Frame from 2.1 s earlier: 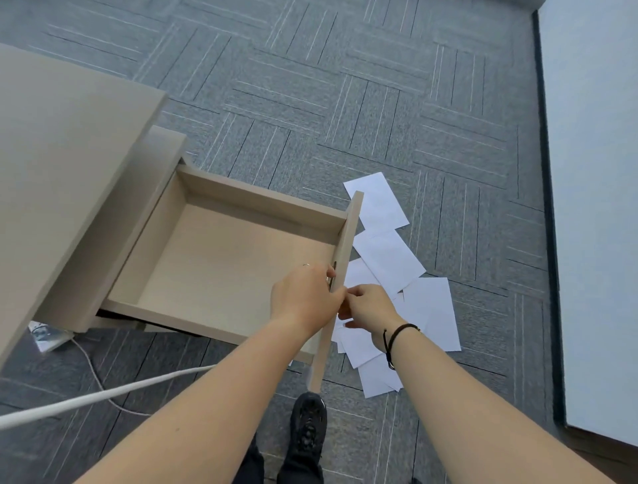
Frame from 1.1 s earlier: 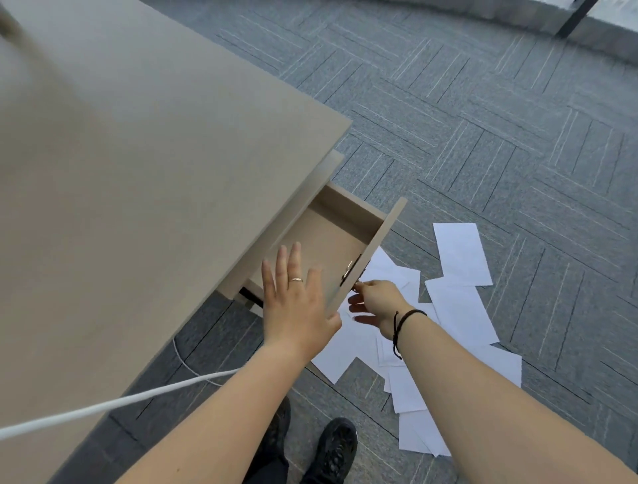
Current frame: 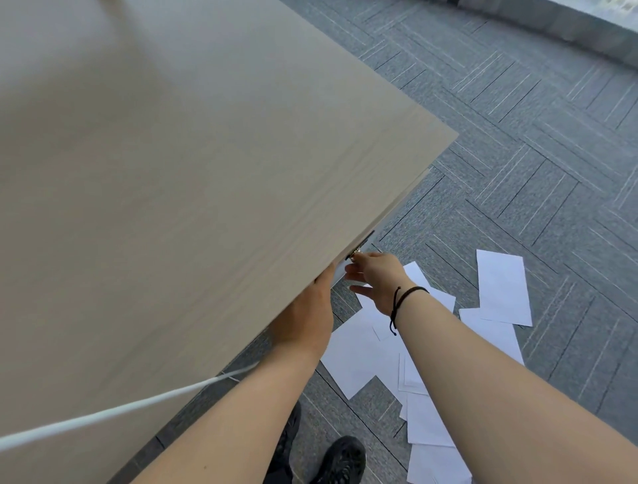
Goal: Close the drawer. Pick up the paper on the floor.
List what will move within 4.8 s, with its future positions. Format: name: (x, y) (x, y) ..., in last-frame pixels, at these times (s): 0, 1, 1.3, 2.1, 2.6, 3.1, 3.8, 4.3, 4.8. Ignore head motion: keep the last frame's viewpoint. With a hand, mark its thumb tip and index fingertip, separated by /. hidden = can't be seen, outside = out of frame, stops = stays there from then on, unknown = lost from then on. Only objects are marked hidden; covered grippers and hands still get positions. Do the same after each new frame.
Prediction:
stack of white paper: (448, 362) (448, 362) (448, 362) (448, 362) (448, 362) (448, 362) (448, 362) (437, 368) (439, 371)
left hand: (304, 300)/(322, 259) (307, 298)/(325, 255) (307, 296)/(326, 256) (396, 301)/(407, 261) (470, 373)/(469, 348) (497, 419)/(491, 395) (449, 364)/(444, 344) (439, 358)/(430, 331) (440, 359)/(433, 336)
right hand: (353, 254)/(349, 262) (357, 262)/(359, 268) (360, 259)/(356, 259) (402, 301)/(412, 280) (500, 437)/(523, 428) outside (458, 396)/(456, 401) (458, 379)/(461, 393) (453, 391)/(452, 386)

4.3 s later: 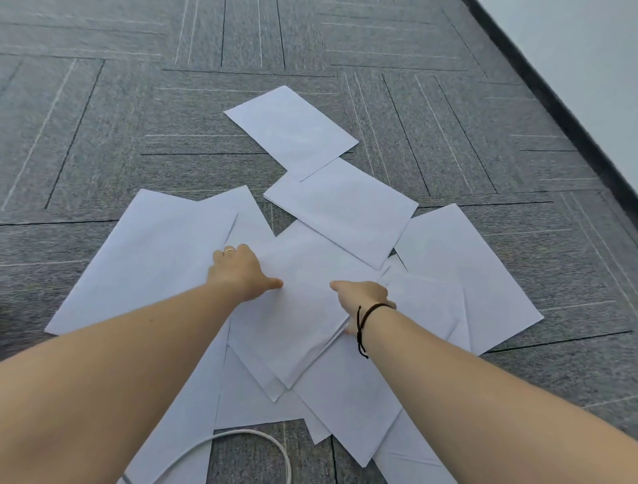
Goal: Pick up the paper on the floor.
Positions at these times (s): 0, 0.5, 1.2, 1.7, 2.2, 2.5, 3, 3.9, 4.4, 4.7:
stack of white paper: (299, 299) (303, 300) (320, 318) (275, 265) (258, 281) (254, 287) (271, 316) (257, 290) (255, 286) (254, 284)
white paper sheet: (342, 210) (342, 210) (342, 210) (342, 210) (347, 203) (339, 203) (271, 258) (259, 284) stops
left hand: (286, 283)/(245, 260) (286, 284)/(256, 263) (296, 291)/(300, 299) (240, 250)/(237, 248) (224, 265)/(223, 257) (211, 274)/(211, 269) (226, 241)/(243, 265) (225, 269)/(220, 277) (225, 263)/(221, 273) (224, 261)/(220, 271)
right hand: (333, 282)/(359, 295) (341, 306)/(339, 300) (352, 322)/(344, 310) (357, 252)/(360, 243) (354, 241)/(350, 235) (360, 239)/(354, 237) (261, 293)/(259, 296) (297, 195)/(301, 196) (290, 170)/(287, 172) (295, 164)/(292, 166)

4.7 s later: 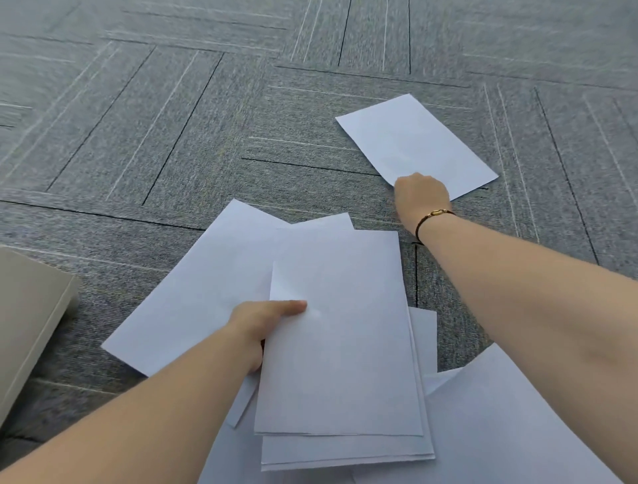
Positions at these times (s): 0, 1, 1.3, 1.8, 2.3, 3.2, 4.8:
stack of white paper: (341, 344) (351, 357) (345, 384) (405, 398) (385, 402) (386, 445) (377, 456)
white paper sheet: (416, 148) (344, 353) (339, 362) (392, 380) hidden hidden hidden
left hand: (313, 311)/(304, 316) (300, 350)/(292, 333) (296, 371)/(308, 338) (361, 377)/(374, 355) (343, 381)/(353, 368) (336, 399)/(345, 368) (348, 410)/(337, 396)
right hand: (416, 196)/(410, 197) (297, 475)/(298, 412) (519, 462)/(531, 450) outside (546, 473)/(539, 451) (535, 407)/(492, 402) (477, 458)/(454, 441)

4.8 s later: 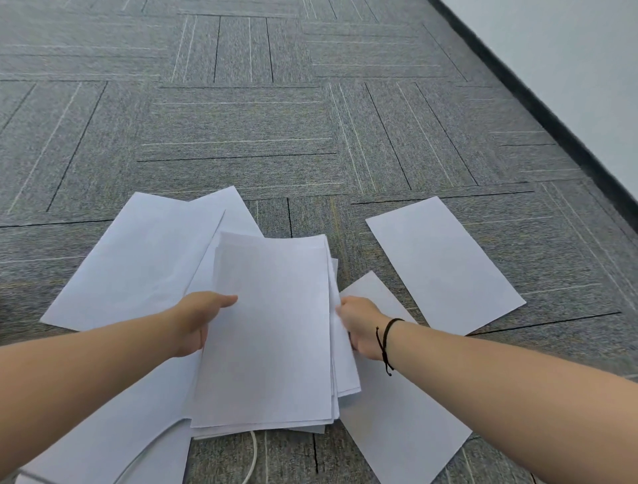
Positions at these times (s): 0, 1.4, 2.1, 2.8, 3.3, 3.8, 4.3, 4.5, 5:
stack of white paper: (269, 331) (304, 293) (290, 280) (133, 237) (115, 292) (137, 285) (145, 291) (149, 295) (169, 306)
white paper sheet: (446, 264) (446, 264) (478, 273) (347, 257) (247, 298) (228, 295) hidden hidden hidden
white paper sheet: (399, 399) (439, 292) (422, 276) (285, 256) (194, 288) (190, 274) hidden hidden hidden
left hand: (238, 302)/(236, 304) (269, 277)/(272, 264) (255, 267)/(265, 249) (69, 231)/(71, 225) (50, 284)/(62, 273) (89, 264)/(92, 263) (88, 275)/(90, 270) (90, 276)/(91, 270) (114, 291)/(107, 272)
right hand: (336, 314)/(322, 309) (443, 245)/(444, 243) (443, 252)/(466, 247) (336, 232)/(329, 226) (253, 255)/(249, 251) (244, 249)/(250, 253) (248, 259)/(248, 256) (249, 269)/(252, 263) (256, 280)/(241, 274)

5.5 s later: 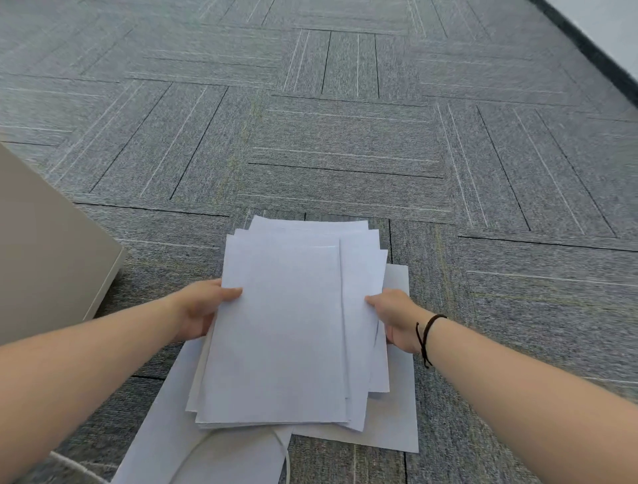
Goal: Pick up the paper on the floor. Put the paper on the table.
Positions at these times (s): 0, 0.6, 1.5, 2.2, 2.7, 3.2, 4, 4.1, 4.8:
stack of white paper: (291, 324) (313, 323) (338, 321) (402, 286) (354, 323) (338, 331) (350, 333) (358, 307) (417, 234)
white paper sheet: (194, 439) (194, 439) (202, 421) (280, 371) (316, 347) (328, 335) hidden hidden hidden
left hand: (242, 294)/(251, 293) (274, 292)/(270, 291) (255, 348)/(253, 335) (290, 285)/(290, 276) (314, 259)/(314, 255) (317, 259)/(297, 224) (314, 292)/(291, 287) (325, 290)/(300, 285) (368, 265)/(356, 239)
right hand: (364, 300)/(358, 301) (359, 309)/(351, 295) (384, 308)/(378, 292) (437, 290)/(431, 268) (383, 315)/(373, 304) (382, 318)/(378, 306) (391, 323)/(385, 308) (399, 310)/(392, 293) (454, 282)/(458, 251)

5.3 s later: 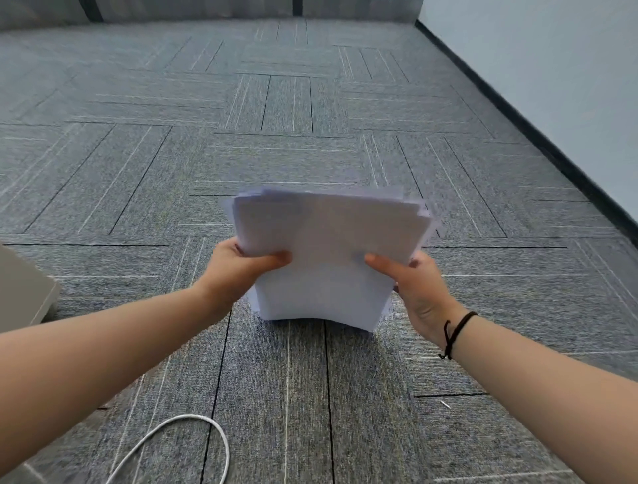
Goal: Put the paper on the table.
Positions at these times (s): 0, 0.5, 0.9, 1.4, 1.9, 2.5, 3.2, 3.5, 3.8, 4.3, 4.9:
stack of white paper: (324, 257) (324, 262) (324, 260) (325, 264) (327, 270) (323, 264) (293, 186) outside hidden hidden hidden
left hand: (289, 263)/(280, 247) (291, 261)/(282, 243) (284, 267)/(276, 255) (298, 273)/(295, 251) (271, 294)/(279, 278) (291, 288)/(291, 267) (261, 217)/(260, 206) outside unknown
right hand: (367, 260)/(372, 240) (376, 243)/(378, 233) (385, 236)/(384, 226) (375, 237)/(366, 228) (359, 293)/(362, 270) (344, 288)/(348, 270) (336, 219)/(329, 228) outside unknown

